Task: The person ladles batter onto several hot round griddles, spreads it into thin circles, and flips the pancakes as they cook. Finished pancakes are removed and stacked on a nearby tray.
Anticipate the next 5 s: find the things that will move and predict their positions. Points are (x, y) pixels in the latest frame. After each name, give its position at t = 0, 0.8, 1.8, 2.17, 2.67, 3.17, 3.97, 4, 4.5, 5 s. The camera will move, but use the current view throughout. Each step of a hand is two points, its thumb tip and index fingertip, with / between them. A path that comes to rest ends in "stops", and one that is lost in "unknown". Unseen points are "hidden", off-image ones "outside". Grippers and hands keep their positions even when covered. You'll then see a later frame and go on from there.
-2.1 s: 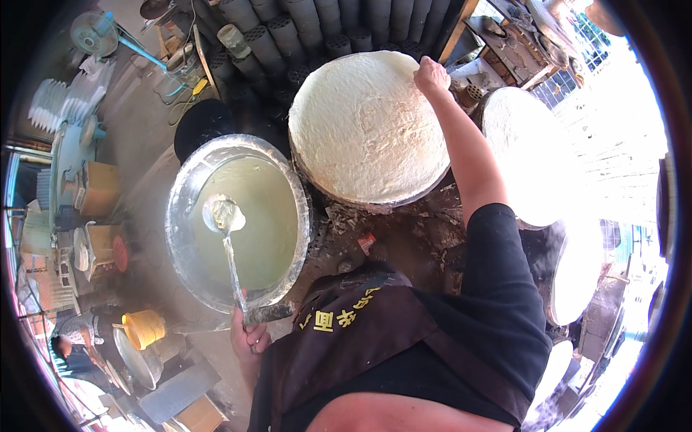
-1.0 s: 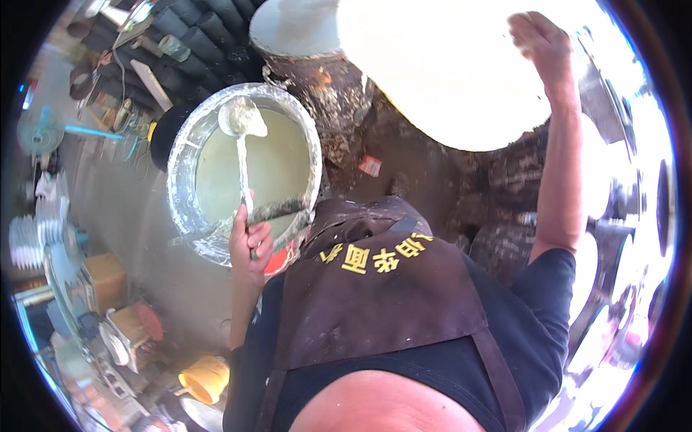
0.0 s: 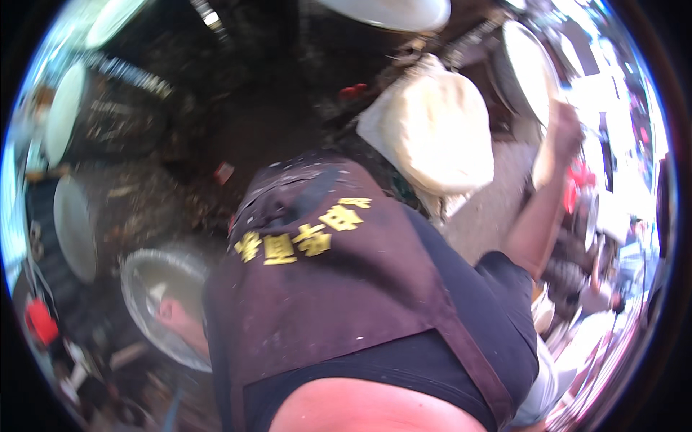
large round pancake: (544, 146) (449, 111) hidden hidden hidden hidden hidden hidden hidden hidden
long-handled metal ladle: (160, 297) (169, 298) (181, 296) (190, 288) (193, 304) (195, 306) (196, 306) (196, 306) (193, 303) (191, 299)
long flat batter spreader stick: (178, 317) (171, 305) (154, 191) (189, 157) (196, 163) (190, 166) (192, 159) (192, 157) (192, 159) (197, 151)
left hand: (166, 301)/(165, 303) (171, 319)/(182, 326) (219, 312)/(214, 300) (224, 299)/(222, 299) (225, 307)/(224, 308) stops
right hand: (543, 90)/(545, 93) (408, 125)/(410, 124) (215, 179)/(200, 176) (232, 151)/(218, 146) (224, 161)/(212, 155) (223, 163)/(212, 158) (222, 160)/(211, 154) (221, 160)/(211, 154) (219, 162)/(209, 156) (226, 157)/(218, 150)

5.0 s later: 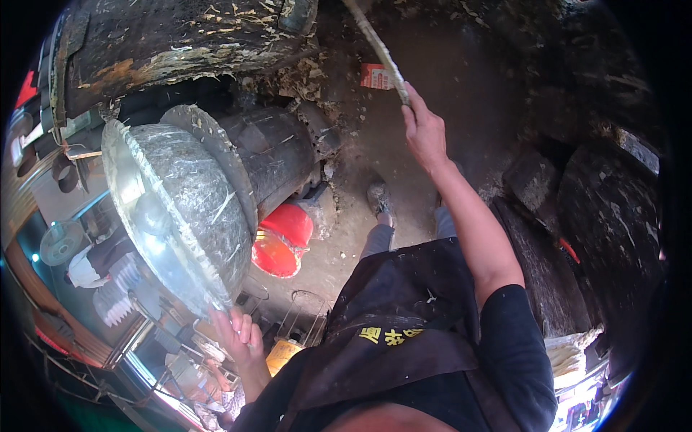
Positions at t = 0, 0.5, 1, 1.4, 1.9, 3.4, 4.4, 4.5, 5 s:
long-handled metal ladle: (175, 251) (149, 239) (216, 260) (200, 232) (199, 315) hidden hidden hidden hidden
long flat batter spreader stick: (378, 48) (382, 124) (433, 200) (414, 263) (346, 330) (575, 252) hidden hidden hidden
left hand: (216, 315)/(210, 297) (206, 308)/(204, 289) (228, 306)/(214, 287) (209, 273)/(201, 251) (229, 344)/(234, 342) outside unknown
right hand: (405, 111)/(406, 87) (438, 233)/(439, 211) (469, 321)/(474, 297) (446, 362)/(452, 345) (448, 401)/(436, 381) (513, 360)/(536, 346) (566, 393)/(577, 391) (572, 384)/(582, 382) (615, 358)/(618, 363)

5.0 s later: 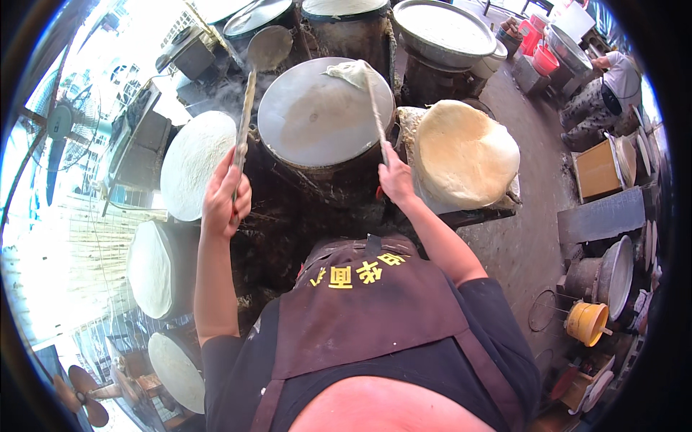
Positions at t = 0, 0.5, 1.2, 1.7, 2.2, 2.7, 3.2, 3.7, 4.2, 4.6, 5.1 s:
long-handled metal ladle: (251, 92) (196, 158) (151, 173) (162, 158) (166, 157) (162, 177) (173, 170) (172, 182) (162, 191) (174, 187) (187, 173)
long flat batter spreader stick: (376, 113) (348, 91) (334, 80) (314, 89) (303, 92) (329, 77) (309, 81) (320, 109) (324, 109) (339, 109) (354, 92)
left hand: (234, 167)/(239, 148) (199, 268)/(210, 240) (197, 290)/(198, 254) (213, 280)/(215, 242) (227, 294)/(224, 246) (228, 305)/(226, 261) (237, 299)/(235, 253) (243, 308)/(237, 261) (238, 317)/(235, 268) (250, 313)/(245, 264) (236, 302)/(240, 258)
right hand: (383, 165)/(389, 143) (368, 131)/(368, 112) (359, 121)/(354, 105) (348, 122)/(338, 107) (349, 115)/(338, 101) (364, 100)/(349, 87) (360, 96)/(342, 88) (371, 100)/(355, 96) (379, 85)/(365, 86) (389, 87)/(378, 86) (420, 131)/(409, 118)

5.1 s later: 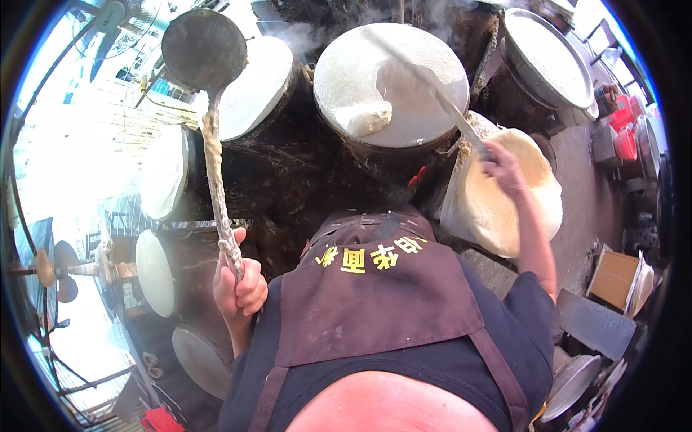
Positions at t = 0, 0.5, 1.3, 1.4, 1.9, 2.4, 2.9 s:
long-handled metal ladle: (211, 124) (205, 130) (233, 135) (235, 129) (284, 99) (310, 81) (335, 93)
long flat batter spreader stick: (430, 86) (368, 132) (432, 134) (436, 125) (437, 113) (440, 68) (441, 80)
left hand: (218, 269)/(237, 225) (192, 261)/(217, 221) (204, 255)/(231, 222) (206, 254)/(232, 221) (238, 246)/(269, 209) (260, 238)/(288, 198) (278, 239)/(305, 202)
right hand: (477, 161)/(473, 142) (383, 187)/(383, 169) (439, 178)/(441, 161) (439, 168)/(443, 152) (452, 153)/(452, 135) (456, 123)/(458, 107) (450, 120)/(454, 99)

